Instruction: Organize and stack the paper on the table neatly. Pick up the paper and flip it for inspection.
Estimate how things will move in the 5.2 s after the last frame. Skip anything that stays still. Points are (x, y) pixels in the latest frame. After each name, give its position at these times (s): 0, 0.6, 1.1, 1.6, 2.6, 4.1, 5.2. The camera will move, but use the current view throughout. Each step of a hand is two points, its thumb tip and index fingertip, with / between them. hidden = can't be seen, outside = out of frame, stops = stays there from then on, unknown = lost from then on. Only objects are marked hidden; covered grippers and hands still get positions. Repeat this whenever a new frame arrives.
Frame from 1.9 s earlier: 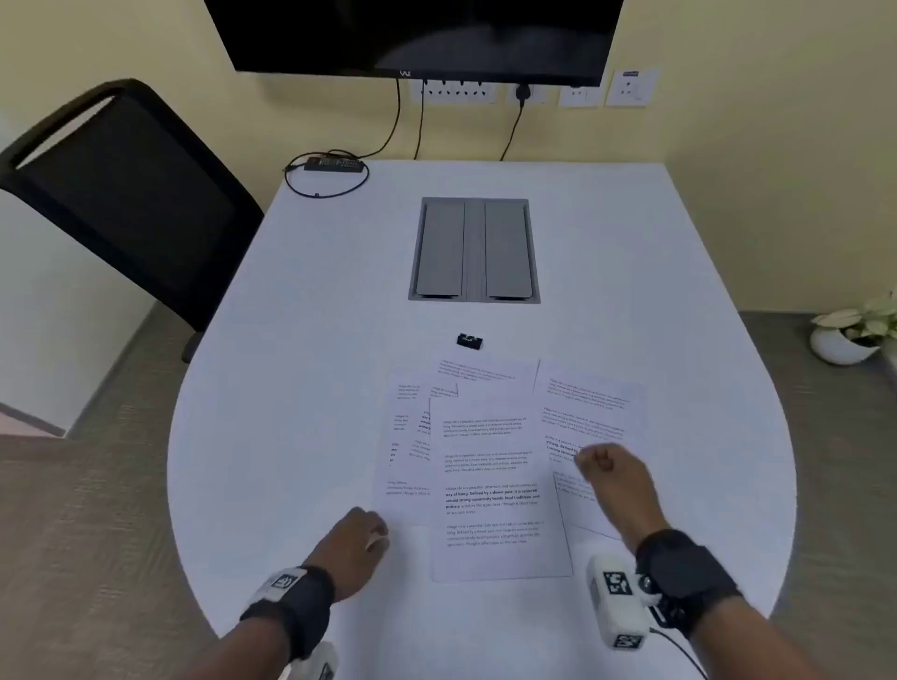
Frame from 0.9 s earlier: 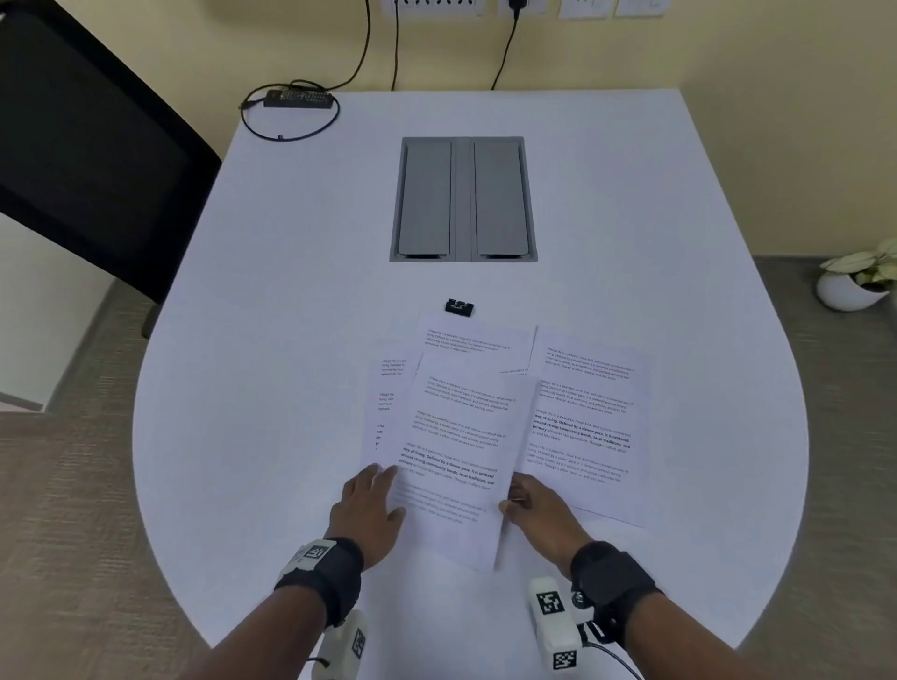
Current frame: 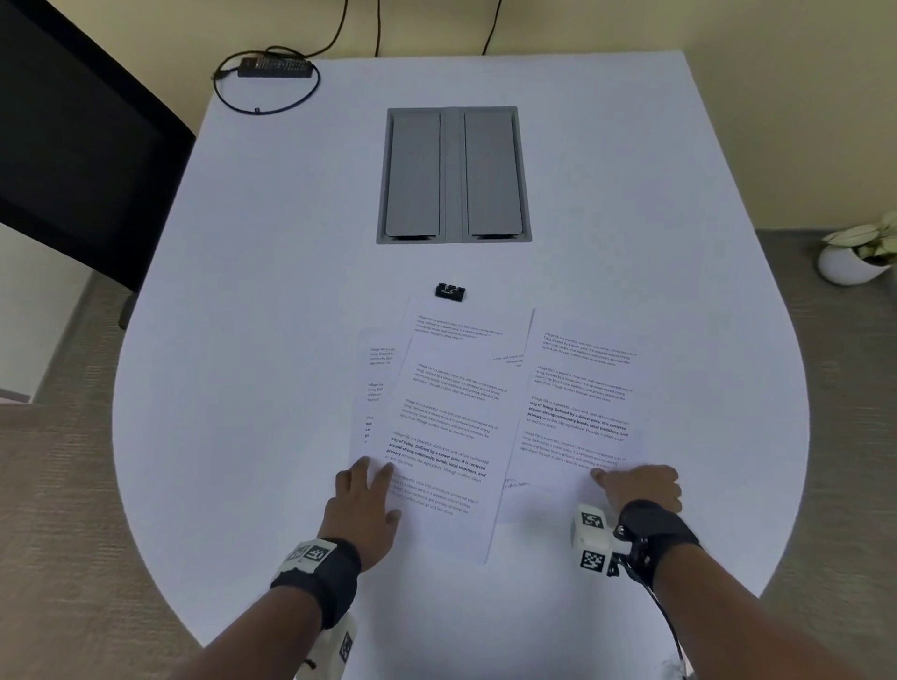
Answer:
stack of printed paper sheets: (443, 429) (443, 429) (443, 429) (460, 419) (466, 406) (478, 406) (472, 434)
single printed paper sheet: (577, 407) (611, 390) (530, 397) (471, 416) hidden hidden hidden
left hand: (396, 510)/(388, 464) (395, 508)/(388, 464) (385, 470)/(369, 443) (386, 435)/(355, 422) (418, 416)/(396, 409) (416, 416)/(420, 388) (391, 416)/(403, 400)
right hand: (588, 468)/(646, 484) (662, 458)/(666, 458) (578, 463)/(578, 456) (544, 456)/(562, 449) (513, 431)/(515, 433) (545, 424)/(540, 390) (529, 436)/(530, 410)

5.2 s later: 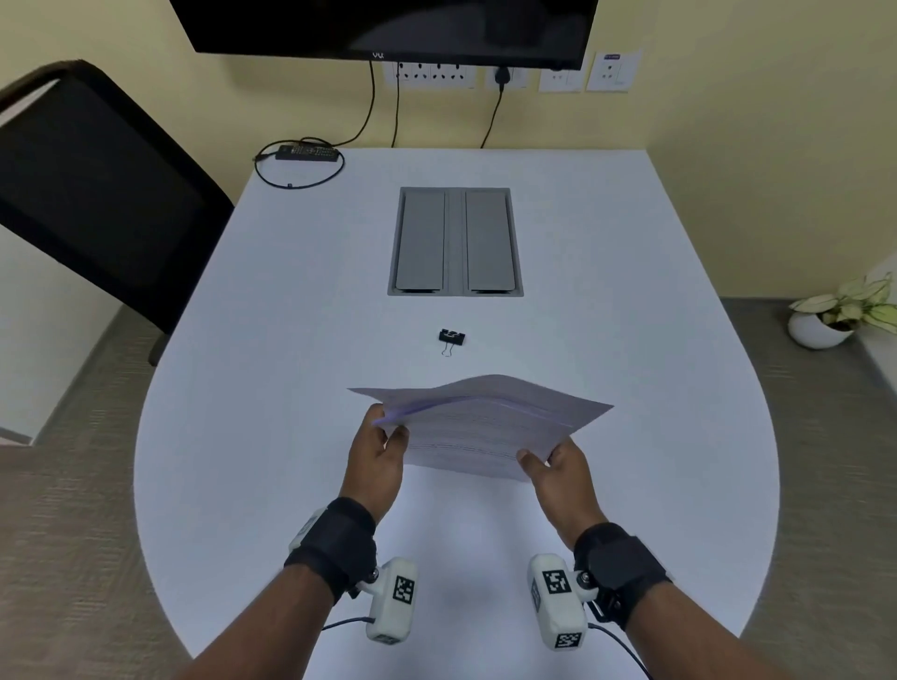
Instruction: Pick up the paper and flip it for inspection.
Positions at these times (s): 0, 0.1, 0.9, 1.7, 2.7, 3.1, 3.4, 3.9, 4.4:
stack of printed paper sheets: (474, 425) (473, 424) (475, 471) (479, 418) (483, 421) (485, 420) (483, 418) (477, 446) (474, 495)
left hand: (403, 428)/(414, 413) (403, 426)/(413, 418) (418, 439)/(399, 439) (402, 418)/(410, 393) (405, 383)/(409, 377) (408, 388)/(413, 374) (406, 384)/(412, 379) (419, 408)/(422, 403) (430, 469)/(421, 458)
right hand: (521, 452)/(522, 430) (518, 454)/(521, 432) (517, 461)/(522, 457) (514, 445)/(518, 417) (515, 448)/(518, 423) (517, 453)/(518, 429) (516, 449)/(517, 427) (517, 438)/(520, 422) (522, 496)/(526, 491)

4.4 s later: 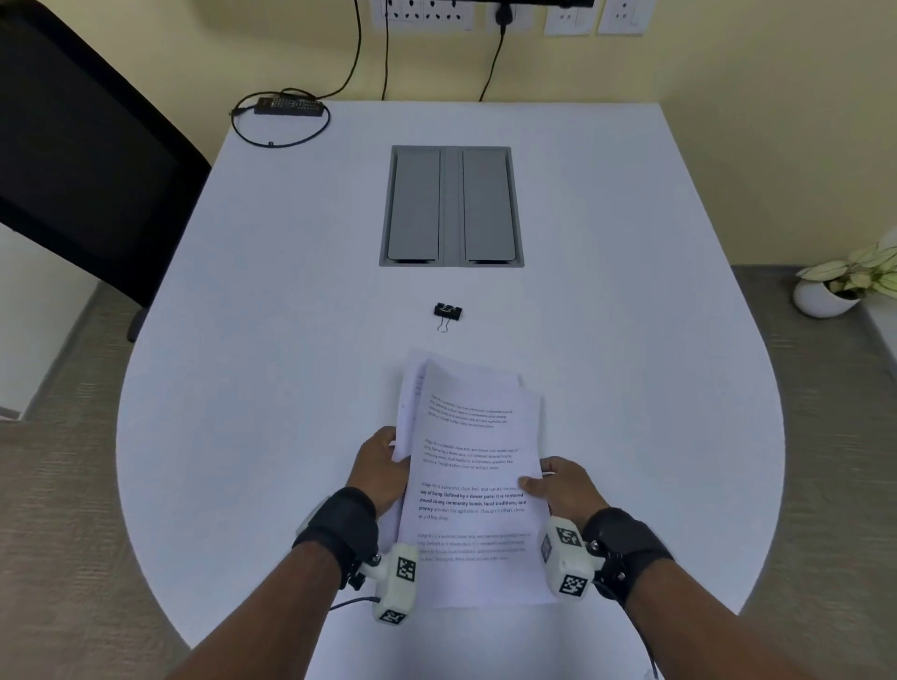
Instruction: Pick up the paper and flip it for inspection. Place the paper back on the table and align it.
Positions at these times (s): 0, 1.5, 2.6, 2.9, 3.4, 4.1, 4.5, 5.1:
stack of printed paper sheets: (471, 480) (462, 437) (461, 405) (465, 394) (468, 405) (471, 413) (478, 415) (480, 446)
left hand: (424, 454)/(416, 442) (411, 437)/(417, 417) (390, 402)/(399, 393) (389, 389)/(401, 380) (395, 401)/(403, 404) (397, 417)/(407, 413) (406, 431)/(413, 424) (421, 446)/(413, 458)
right hand: (520, 480)/(525, 474) (509, 453)/(520, 431) (517, 424)/(518, 400) (520, 408)/(520, 388) (525, 424)/(519, 411) (529, 424)/(524, 416) (526, 428)/(520, 410) (542, 458)/(529, 454)

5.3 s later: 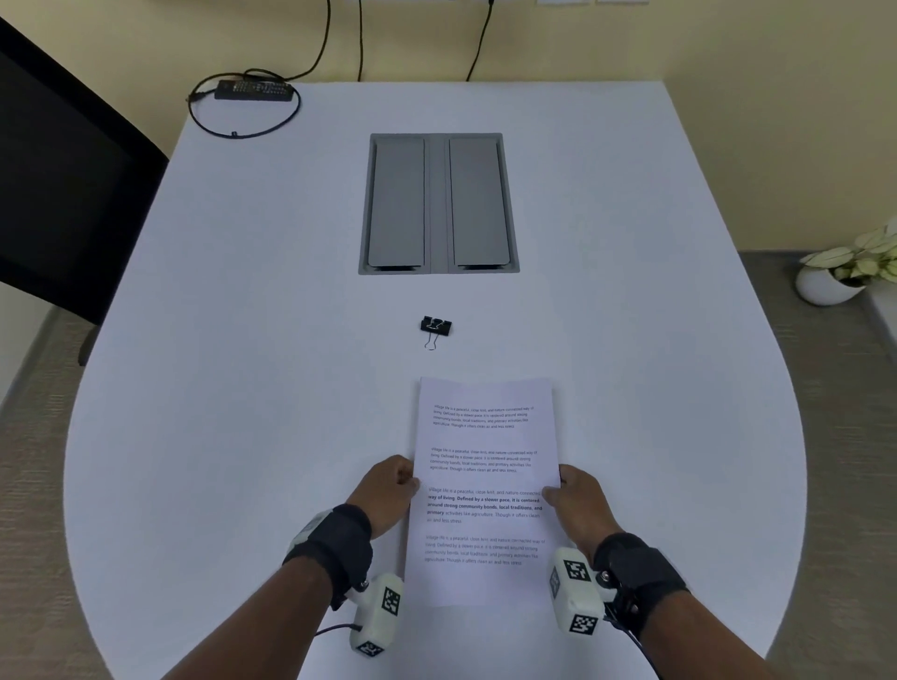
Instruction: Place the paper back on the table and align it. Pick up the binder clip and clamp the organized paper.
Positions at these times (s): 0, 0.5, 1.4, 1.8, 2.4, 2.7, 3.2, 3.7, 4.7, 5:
stack of printed paper sheets: (485, 487) (497, 496) (497, 495) (498, 496) (494, 537) (492, 555) (493, 566) (507, 548) (505, 575) (507, 583)
black binder clip: (436, 325) (436, 325) (435, 329) (399, 378) (351, 461) (356, 462) (348, 485) (342, 488) (356, 494) (359, 501)
left hand: (413, 480)/(416, 484) (421, 401)/(420, 385) (439, 379)/(433, 350) (397, 429)/(394, 399) (341, 479)/(330, 477) (343, 456)/(340, 472) (331, 476)/(326, 500) (333, 483)/(319, 497) (351, 485)/(342, 467) (358, 490)/(348, 471)
right hand: (552, 496)/(542, 492) (561, 501)/(546, 495) (560, 497)/(541, 486) (560, 499)/(543, 490) (558, 539)/(547, 533) (560, 560)/(546, 554) (562, 570)/(552, 569) (577, 543)/(559, 535) (572, 530)/(549, 537) (573, 532)/(546, 537)

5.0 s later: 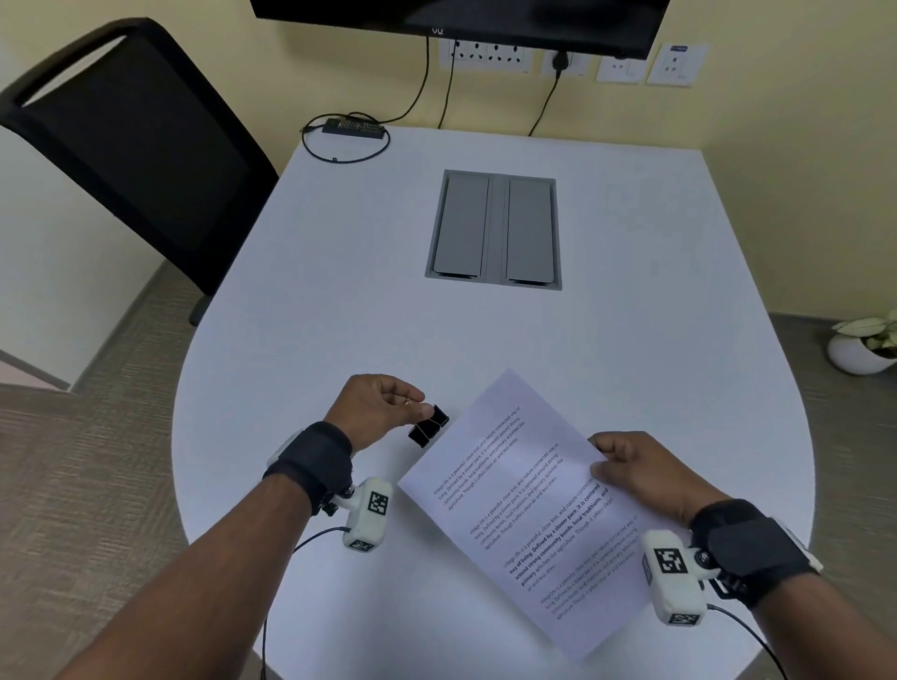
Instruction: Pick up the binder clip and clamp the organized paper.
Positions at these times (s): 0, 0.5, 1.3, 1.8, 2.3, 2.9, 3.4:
stack of printed paper sheets: (540, 508) (533, 500) (539, 499) (525, 470) (514, 430) (503, 370) (497, 364)
black binder clip: (428, 426) (433, 440) (432, 438) (465, 369) (489, 349) (481, 301) (475, 300)
left hand: (430, 413)/(421, 402) (437, 428)/(428, 416) (436, 421)/(428, 411) (447, 456)/(445, 459) (445, 476)/(445, 469) (447, 408)/(446, 401) (445, 408)/(438, 392)
right hand: (597, 473)/(575, 472) (594, 468)/(575, 467) (596, 467)/(577, 461) (585, 467)/(573, 455) (565, 438)/(561, 420) (553, 397)/(558, 373) (552, 432)/(544, 415)

